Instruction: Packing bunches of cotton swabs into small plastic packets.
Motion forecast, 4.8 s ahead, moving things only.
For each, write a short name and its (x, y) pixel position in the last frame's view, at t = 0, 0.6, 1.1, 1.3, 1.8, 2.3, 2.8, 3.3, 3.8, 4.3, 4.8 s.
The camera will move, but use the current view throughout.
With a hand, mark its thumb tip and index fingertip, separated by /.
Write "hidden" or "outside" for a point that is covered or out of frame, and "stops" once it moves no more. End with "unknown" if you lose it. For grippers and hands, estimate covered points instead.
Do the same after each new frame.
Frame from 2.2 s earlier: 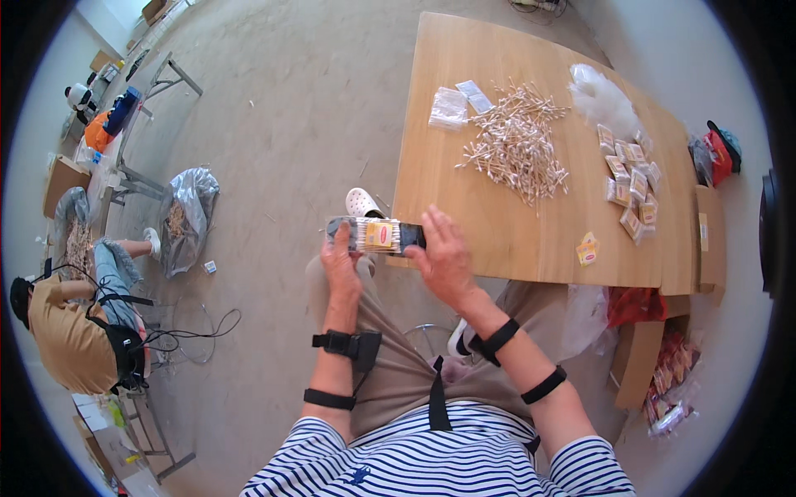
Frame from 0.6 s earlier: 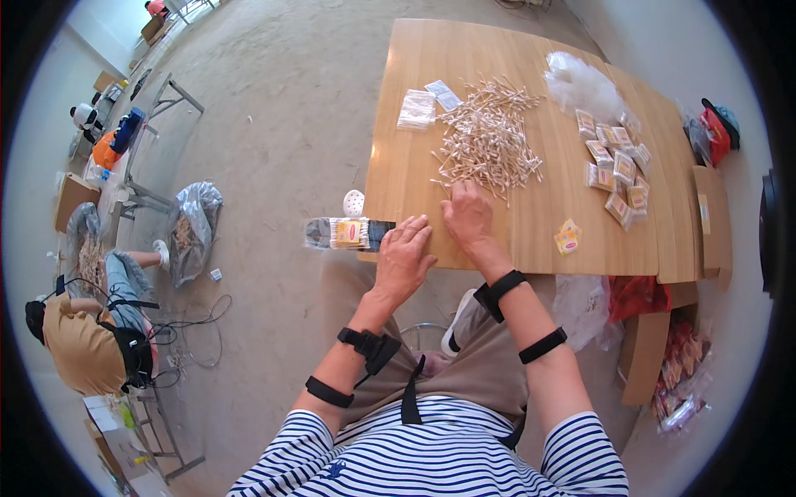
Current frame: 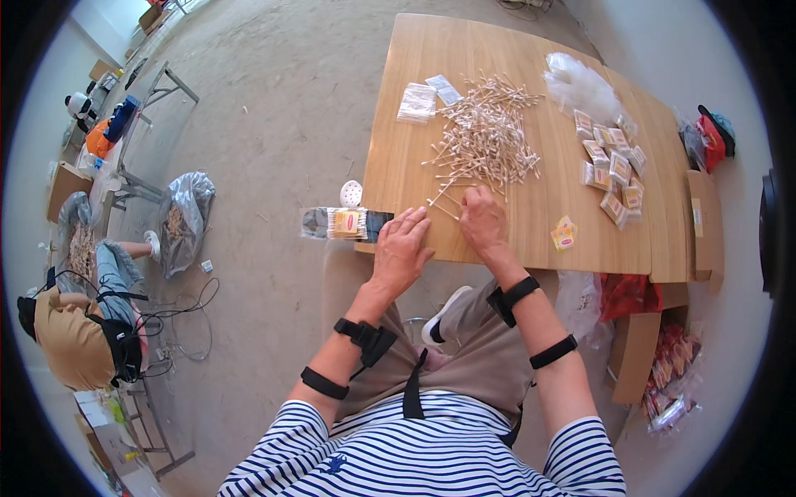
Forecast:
bunch of cotton swabs: (444, 205) (431, 213) (438, 220) stops
left hand: (428, 253)/(428, 222) (444, 277)/(447, 233) (446, 276)/(451, 227) (447, 274)/(450, 226) (445, 275)/(451, 226) (445, 277)/(444, 221) (445, 277)/(444, 214) (445, 276)/(444, 213) unknown
right hand: (468, 206)/(466, 203) (440, 210)/(437, 203) (459, 199)/(460, 196) (455, 203)/(457, 194) (456, 206)/(456, 205) (457, 209)/(455, 210) (471, 183)/(469, 179) (466, 200)/(467, 204) (464, 192)/(463, 195) (468, 190)/(468, 190) (456, 203)/(457, 201)

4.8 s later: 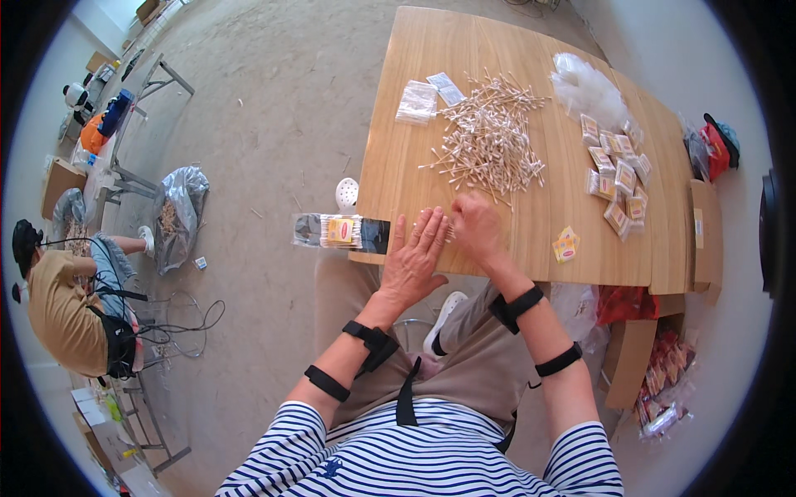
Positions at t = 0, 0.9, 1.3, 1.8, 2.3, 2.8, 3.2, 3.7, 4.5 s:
right hand: (456, 208)/(457, 206) (470, 196)/(477, 195) (490, 198)/(491, 197) (464, 215)/(465, 214) (460, 214)/(460, 213) (474, 202)/(475, 200) (466, 191)/(467, 189) (461, 215)/(464, 212) (469, 170)/(468, 169)

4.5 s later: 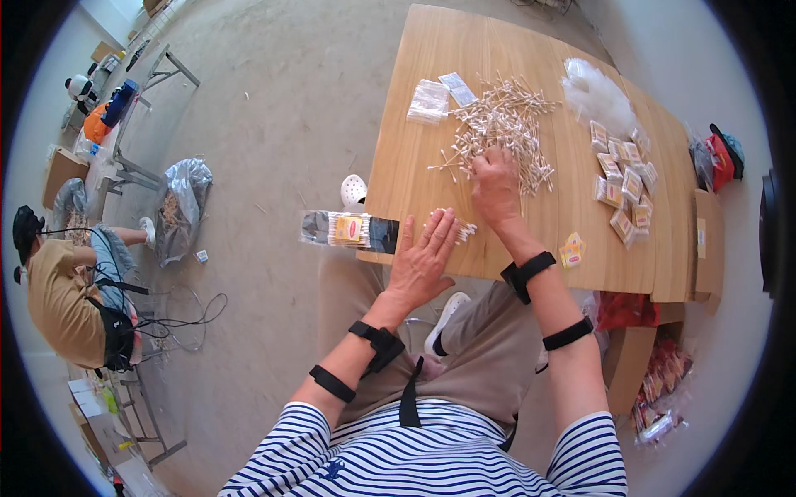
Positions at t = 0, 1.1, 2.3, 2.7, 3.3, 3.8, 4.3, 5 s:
bunch of cotton swabs: hidden (449, 224) (452, 224) (448, 224) (447, 226) (436, 233) (433, 233) (422, 232)
right hand: (478, 171)/(477, 171) (467, 213)/(469, 211) (482, 208)/(481, 205) (467, 218)/(467, 215) (464, 218)/(463, 215) (448, 273)/(469, 215) (440, 257)/(453, 213) (426, 267)/(442, 211)

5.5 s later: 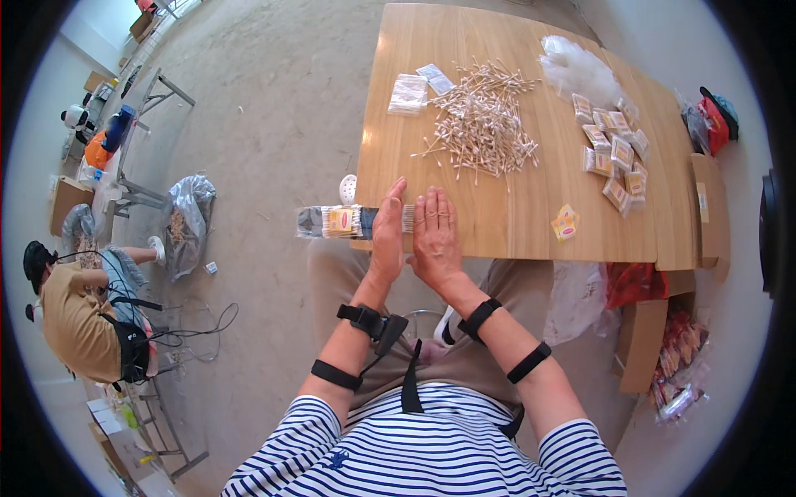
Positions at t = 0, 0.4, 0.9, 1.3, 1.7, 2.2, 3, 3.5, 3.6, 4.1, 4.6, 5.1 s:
left hand: (389, 197)/(400, 180) (394, 241)/(396, 229) (396, 238)/(400, 227) (396, 235)/(399, 224) (395, 234)/(397, 223) (395, 231)/(399, 220) (395, 226)/(399, 212) (395, 227)/(398, 212) (396, 224)/(397, 209) (400, 209)/(399, 195) (398, 199)/(409, 192) (405, 202)/(409, 192)

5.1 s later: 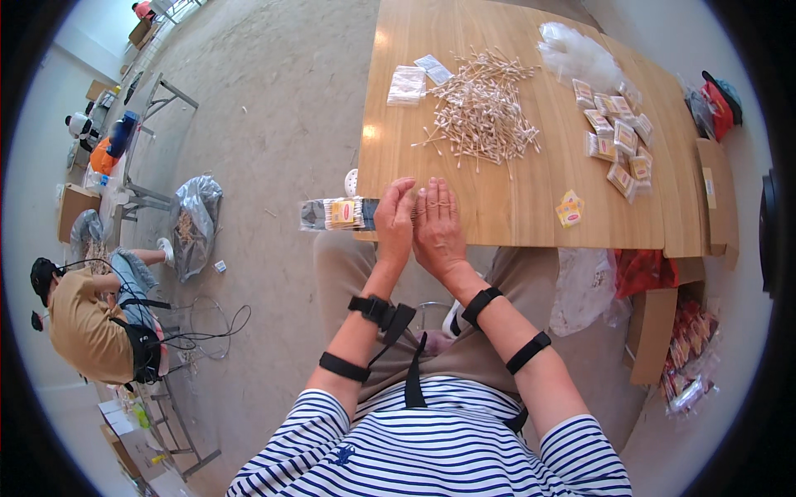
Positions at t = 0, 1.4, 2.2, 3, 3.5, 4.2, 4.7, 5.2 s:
bunch of cotton swabs: (414, 211) (416, 213) (422, 214) (427, 215) (427, 216) (385, 218) (376, 215) (373, 218)
left hand: (407, 192)/(412, 183) (409, 237)/(408, 202) (411, 235)/(413, 198) (419, 234)/(417, 195) (368, 246)/(361, 243) (334, 207)/(345, 207) (336, 206)/(345, 205) (334, 212)/(350, 208)
right hand: (421, 224)/(425, 190) (428, 235)/(427, 198) (443, 248)/(458, 191) (435, 243)/(436, 193) (424, 258)/(432, 200) (384, 255)/(393, 200) (377, 249)/(383, 198) (377, 246)/(381, 199)

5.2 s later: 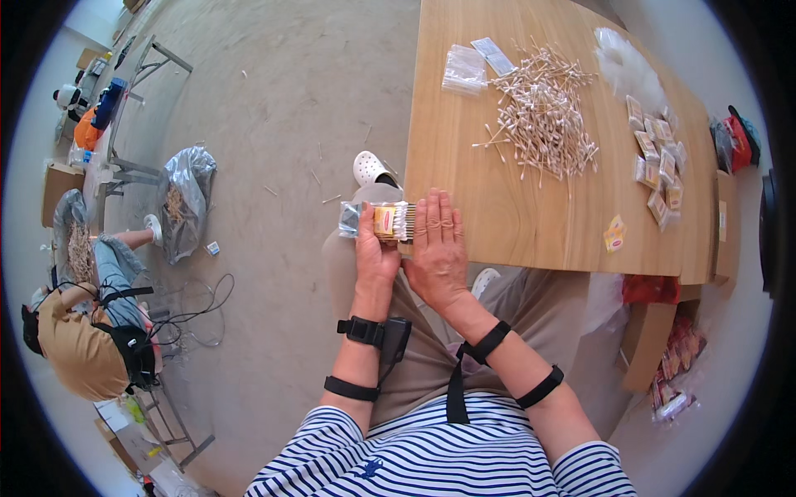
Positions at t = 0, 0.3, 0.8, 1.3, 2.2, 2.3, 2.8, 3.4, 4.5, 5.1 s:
clear plastic packet with yellow label: (386, 221) (388, 220) (389, 220) (388, 220) (387, 220) (384, 221) (381, 219) (383, 220) (368, 219) (368, 219)
bunch of cotton swabs: (412, 221) (412, 223) (421, 222) (417, 220) (397, 219) (395, 219) (390, 217) (392, 217) (378, 215) (379, 215)
right hand: (412, 251)/(426, 201) (415, 243)/(425, 202) (417, 262)/(445, 198) (411, 263)/(439, 198) (405, 252)/(430, 197) (404, 250)/(425, 198) unknown

